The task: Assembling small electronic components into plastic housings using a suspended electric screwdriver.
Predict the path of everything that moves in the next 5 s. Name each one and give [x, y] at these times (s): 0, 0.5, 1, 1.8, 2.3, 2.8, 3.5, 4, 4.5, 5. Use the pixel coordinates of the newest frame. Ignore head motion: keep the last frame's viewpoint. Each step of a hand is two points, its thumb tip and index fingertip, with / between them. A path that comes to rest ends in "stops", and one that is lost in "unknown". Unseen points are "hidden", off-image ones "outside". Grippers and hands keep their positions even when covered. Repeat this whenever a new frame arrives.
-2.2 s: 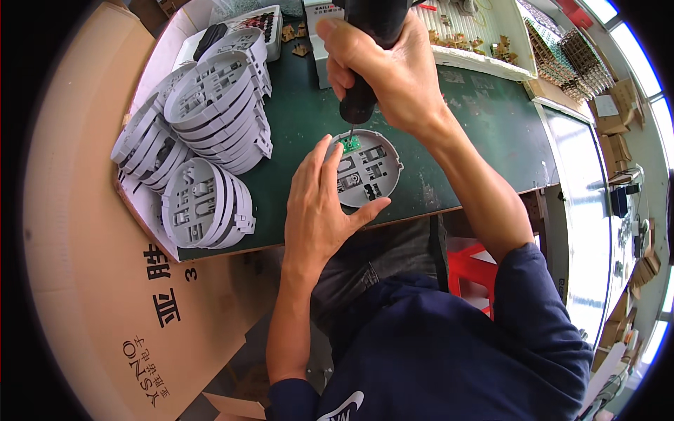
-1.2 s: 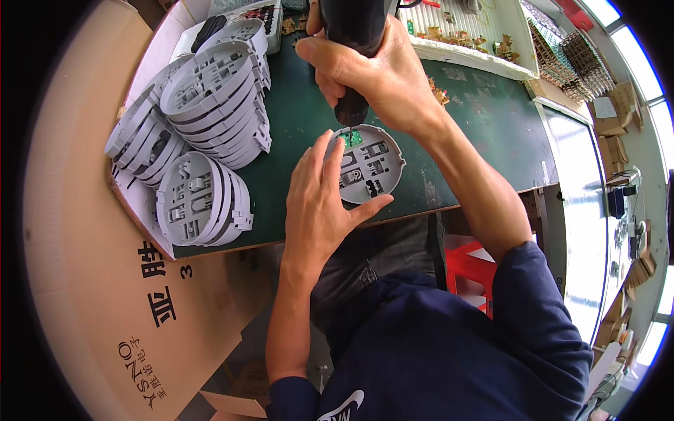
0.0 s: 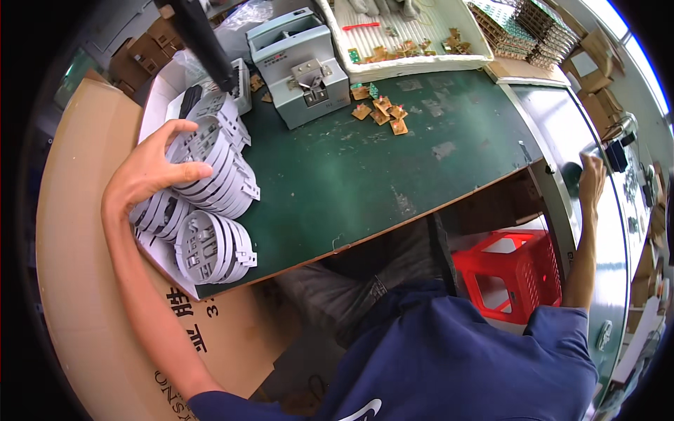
round gray housing with circuit board: [579, 175] [591, 274] stops
round gray plastic housing: [197, 147] [182, 203] [297, 208] [301, 209] [279, 392] hidden hidden hidden hidden hidden
round gray plastic housing: hidden hidden [201, 158] [201, 158] hidden hidden [207, 146] [279, 223] [302, 214] [335, 190]
small green and tan circuit board: hidden hidden [406, 119] [401, 125] hidden hidden [388, 149] [387, 146] [385, 152] [380, 154]
left hand: [207, 175]/[197, 132] [160, 254]/[176, 169] [231, 219]/[300, 169] [233, 220]/[306, 172] [272, 410]/[265, 381] outside/[266, 418] [230, 177]/[194, 144] [208, 228]/[281, 176] [241, 220]/[307, 173] [369, 201]/[331, 167]
right hand: [584, 170]/[579, 154] [410, 127]/[430, 118] [407, 121]/[410, 114] [400, 135]/[387, 115] [404, 126]/[397, 108] [396, 139]/[389, 123] [393, 160]/[385, 140] [390, 160]/[383, 140] [387, 166]/[381, 142] [382, 172]/[374, 145]

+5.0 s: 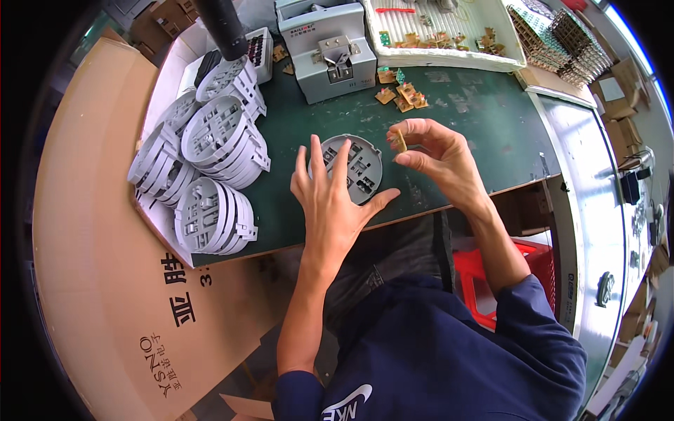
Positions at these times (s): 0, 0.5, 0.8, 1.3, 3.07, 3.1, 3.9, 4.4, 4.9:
black electric screwdriver: [222, 25] [222, 25] [222, 25] [222, 25] [222, 25] [222, 25] [222, 25] [301, 37] [339, 10]
small green and tan circuit board: [399, 140] [385, 162] [381, 168] [380, 177] [350, 140] [345, 143] [331, 153] stops
left hand: [381, 187]/[346, 146] [374, 171]/[371, 158] [371, 177]/[369, 165] [363, 181]/[364, 172] [384, 198]/[315, 143] [382, 197]/[316, 143] [371, 206]/[322, 145] [382, 204]/[326, 152] [381, 204]/[328, 155]
right hand: [398, 159]/[394, 130] [387, 178]/[379, 150] [387, 183]/[377, 160] [387, 187]/[374, 166] [366, 148]/[351, 120] [359, 150]/[344, 125] [360, 159]/[342, 145] outside outside

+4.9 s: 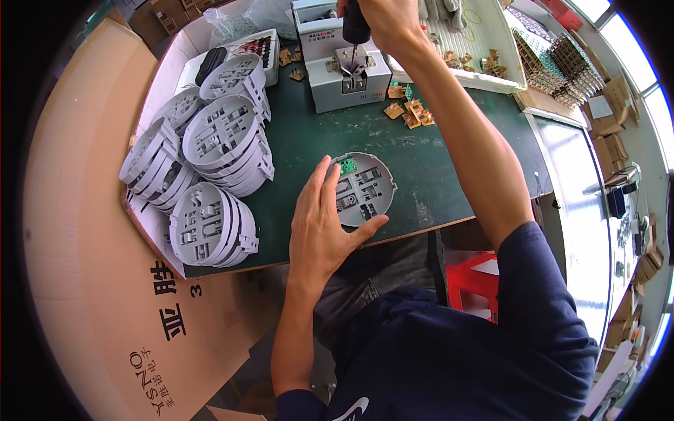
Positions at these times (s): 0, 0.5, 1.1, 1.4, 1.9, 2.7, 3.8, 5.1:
black electric screwdriver: [357, 19] [368, 64] [348, 82] [343, 84] [324, 50] stops
round gray plastic housing: [360, 189] [359, 188] [359, 190] [359, 189] [356, 196] [589, 303] stops
round gray plastic housing: [199, 223] [199, 223] [199, 223] [199, 223] [199, 223] [201, 217] [348, 194] [356, 149]
small green and tan circuit board: hidden hidden hidden hidden hidden hidden [431, 133] [406, 149]
left hand: [386, 218]/[333, 166] [385, 216]/[332, 164] [387, 217]/[333, 163] [387, 216]/[333, 162] [382, 215]/[328, 157] [229, 235]/[186, 211] [369, 232]/[314, 159] [385, 180]/[336, 123]
right hand: outside [320, 39]/[313, 13] [300, 81]/[307, 72] [293, 93]/[301, 82] [332, 151]/[333, 95] [571, 190]/[578, 178] [429, 142]/[428, 120] [405, 157]/[402, 135]

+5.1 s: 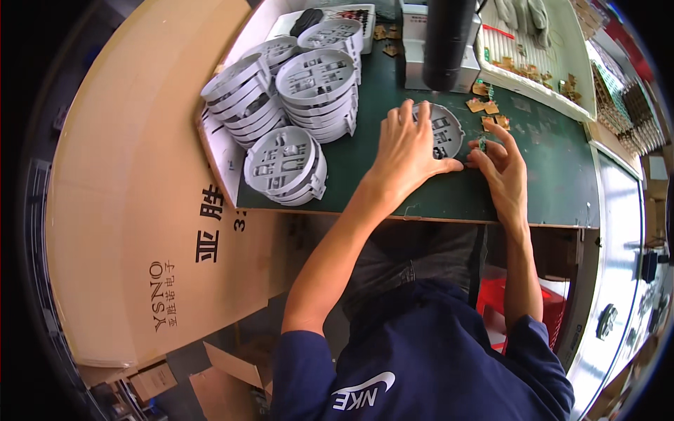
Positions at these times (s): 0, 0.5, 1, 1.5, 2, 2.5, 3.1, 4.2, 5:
black electric screwdriver: [448, 40] [448, 40] [448, 40] [448, 40] [448, 40] [448, 40] [448, 40] outside [450, 49]
round gray plastic housing: [434, 132] [381, 162] [382, 155] [410, 165] [415, 156] [415, 156] [415, 163] stops
small green and tan circuit board: [479, 144] [479, 141] [477, 144] [483, 145] [468, 162] [453, 164] [409, 137] stops
left hand: [453, 168]/[420, 103] [330, 151]/[396, 124] [314, 138]/[398, 120] [428, 186]/[404, 138] [451, 175]/[448, 162] [443, 176]/[440, 165] [439, 197]/[389, 129] [425, 199]/[397, 143] [426, 199]/[397, 142]
right hand: [476, 150]/[478, 130] [477, 152]/[477, 131] [472, 155]/[472, 136] [478, 159]/[474, 134] [461, 176]/[459, 149] [450, 177]/[449, 153] [420, 145]/[407, 125] outside outside

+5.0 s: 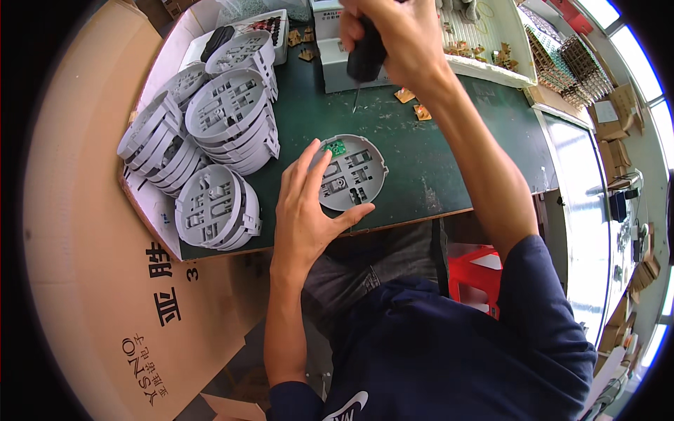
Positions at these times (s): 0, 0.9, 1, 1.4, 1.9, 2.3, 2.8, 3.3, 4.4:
black electric screwdriver: [372, 40] [327, 66] [327, 66] [321, 55] [352, 14] [272, 25] stops
round gray plastic housing: [350, 173] [350, 171] [350, 171] [350, 170] [342, 176] [345, 176] [558, 140] [590, 230] [600, 269]
round gray plastic housing: [206, 205] [206, 205] [206, 205] [206, 205] [206, 205] [206, 205] [230, 208] [237, 204] [175, 249]
right hand: outside [278, 61]/[296, 53] [276, 65]/[294, 56] [268, 48]/[284, 37] [329, 58]/[337, 24] [350, 180]/[352, 110] [569, 144]/[575, 129] [590, 212]/[598, 202] [279, 256]/[261, 186]

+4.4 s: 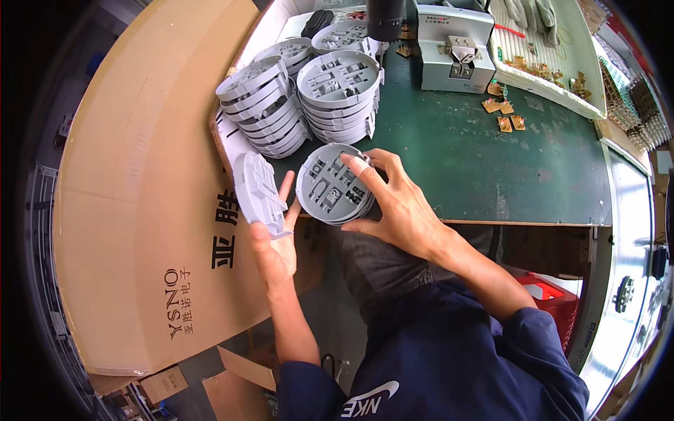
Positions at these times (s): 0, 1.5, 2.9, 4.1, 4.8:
round gray plastic housing: [260, 195] [464, 201] [444, 158] hidden hidden
round gray plastic housing: [334, 182] [335, 174] [335, 174] [335, 174] [343, 168]
left hand: [256, 227]/[250, 165] [459, 238]/[470, 152] [381, 140]/[453, 119] [245, 388]/[248, 360] [366, 197]/[333, 150]
right hand: [352, 228]/[353, 159] [471, 148]/[454, 144] [506, 164]/[511, 145] [537, 145]/[535, 128] [514, 168]/[515, 147]

